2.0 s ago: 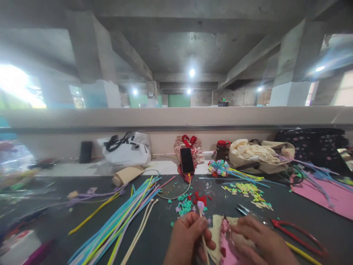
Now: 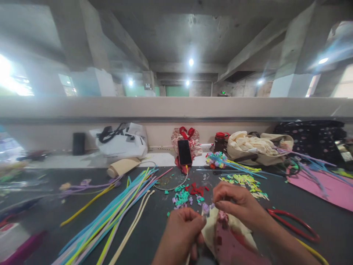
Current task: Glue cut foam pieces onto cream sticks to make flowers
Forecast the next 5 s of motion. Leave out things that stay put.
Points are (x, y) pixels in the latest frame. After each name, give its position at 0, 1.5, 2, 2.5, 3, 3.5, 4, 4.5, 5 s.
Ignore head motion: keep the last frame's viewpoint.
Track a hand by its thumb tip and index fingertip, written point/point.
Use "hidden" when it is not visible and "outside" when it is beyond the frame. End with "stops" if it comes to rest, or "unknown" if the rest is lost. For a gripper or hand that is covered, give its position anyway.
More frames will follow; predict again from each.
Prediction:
cream stick with lilac foam flower: (195, 237) (197, 244) (197, 232) (202, 238) (202, 238) (195, 231) (199, 235) (199, 235) (197, 226)
left hand: (207, 215)/(203, 226) (206, 230)/(206, 239) (207, 215)/(204, 231) (214, 226)/(209, 250) (212, 225)/(210, 247) (207, 211)/(203, 227) (210, 212)/(205, 226) (211, 212)/(206, 227) (202, 209)/(203, 220)
right hand: (216, 202)/(217, 209) (215, 216)/(211, 222) (214, 220)/(203, 195) (212, 236)/(208, 222) (211, 231)/(210, 225) (214, 200)/(204, 195) (207, 206)/(201, 205) (208, 207)/(201, 206) (212, 194)/(203, 199)

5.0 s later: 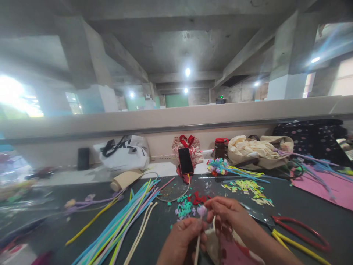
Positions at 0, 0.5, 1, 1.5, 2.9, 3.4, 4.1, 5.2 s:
cream stick with lilac foam flower: (199, 239) (177, 237) (155, 248) (154, 257) (179, 254) (191, 246) (191, 250) (204, 260)
pink hot glue gun: (233, 252) (233, 252) (233, 252) (233, 252) (233, 252) (233, 252) (233, 252) (243, 248)
left hand: (202, 220)/(205, 231) (188, 210)/(190, 217) (168, 208)/(170, 212) (168, 207)/(172, 212) (190, 219)/(189, 223) (199, 216)/(197, 223) (201, 218)/(198, 230) (212, 233)/(212, 241)
right hand: (211, 203)/(204, 210) (211, 207)/(209, 211) (197, 230)/(192, 239) (194, 229)/(190, 231) (197, 215)/(200, 216) (198, 215)/(201, 219) (199, 220)/(202, 225) (256, 262)/(249, 254)

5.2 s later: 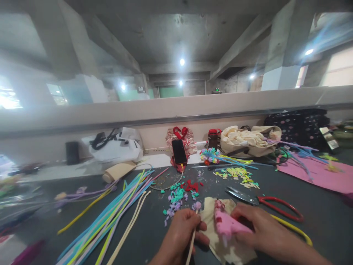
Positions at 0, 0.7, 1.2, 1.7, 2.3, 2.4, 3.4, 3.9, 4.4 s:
cream stick with lilac foam flower: (193, 237) (180, 219) (174, 221) (175, 221) (174, 221) (175, 221) (175, 221) (173, 219) (178, 223)
pink hot glue gun: (229, 225) (217, 185) (218, 195) (213, 197) (211, 199) (211, 198) (214, 196) (214, 213) (214, 235)
left hand: (201, 214)/(202, 221) (186, 198)/(188, 209) (181, 198)/(183, 206) (182, 198)/(185, 211) (182, 198)/(185, 210) (181, 198)/(186, 211) (183, 198)/(186, 212) (180, 197)/(184, 209) (185, 202)/(190, 218)
right hand: (239, 235)/(234, 229) (219, 183)/(207, 200) (216, 200)/(210, 218) (215, 203)/(206, 217) (212, 206)/(207, 223) (212, 205)/(208, 221) (214, 202)/(211, 221) unknown

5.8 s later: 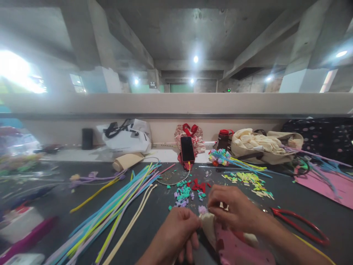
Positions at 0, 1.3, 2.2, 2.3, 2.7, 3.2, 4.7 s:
cream stick with lilac foam flower: (191, 236) (192, 243) (194, 231) (194, 231) (194, 231) (193, 230) (162, 227)
left hand: (202, 223)/(204, 235) (200, 232)/(202, 242) (201, 213)/(201, 224) (202, 215)/(202, 225) (203, 215)/(203, 227) (203, 214)/(202, 225) (175, 190)/(176, 197)
right hand: (211, 208)/(212, 214) (207, 215)/(209, 222) (213, 222)/(198, 197) (211, 223)/(197, 201) (205, 217)/(200, 209) (208, 217)/(198, 203) (185, 205)/(185, 210)

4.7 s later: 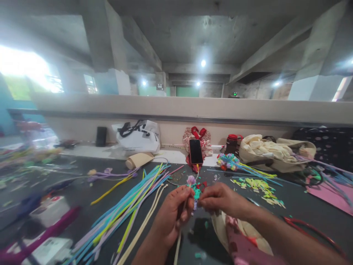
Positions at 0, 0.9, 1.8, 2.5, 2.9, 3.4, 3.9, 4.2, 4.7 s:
cream stick with lilac foam flower: (181, 223) (179, 220) (167, 224) (174, 220) (181, 222) (179, 222) (182, 224) stops
small lilac foam piece: hidden hidden hidden hidden (196, 203) (196, 207) (195, 208) (202, 208) (213, 207)
left hand: (192, 190)/(193, 197) (186, 185)/(187, 189) (176, 185)/(179, 189) (185, 190)/(187, 195) (193, 196)/(193, 202) (193, 197)/(191, 206) (195, 198)/(193, 211) (195, 198)/(194, 210) (198, 200)/(195, 209)
right hand: (201, 204)/(200, 210) (249, 175)/(244, 172) (190, 195)/(186, 196) (197, 190)/(198, 196) (192, 195)/(196, 201) (202, 203)/(198, 203) (194, 200)/(197, 205) (195, 200)/(198, 207) (217, 204)/(217, 208)

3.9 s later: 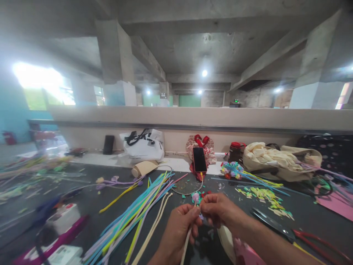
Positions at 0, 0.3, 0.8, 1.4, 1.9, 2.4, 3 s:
cream stick with lilac foam flower: (189, 233) (190, 234) (188, 235) (199, 242) (207, 246) (220, 247) (213, 236)
pink hot glue gun: (246, 253) (246, 253) (246, 253) (246, 253) (253, 257) (268, 254) (266, 206)
small lilac foam piece: (201, 217) (208, 217) (219, 217) hidden hidden hidden hidden
left hand: (201, 207)/(200, 220) (202, 207)/(200, 220) (204, 209)/(201, 218) (211, 217)/(210, 225) (221, 222)/(221, 231) (229, 228)/(227, 239) (219, 214)/(219, 223)
right hand: (200, 209)/(203, 213) (201, 209)/(204, 216) (223, 213)/(223, 218) (231, 221)/(227, 226) outside/(261, 260) outside/(271, 260) (267, 207)/(253, 217)

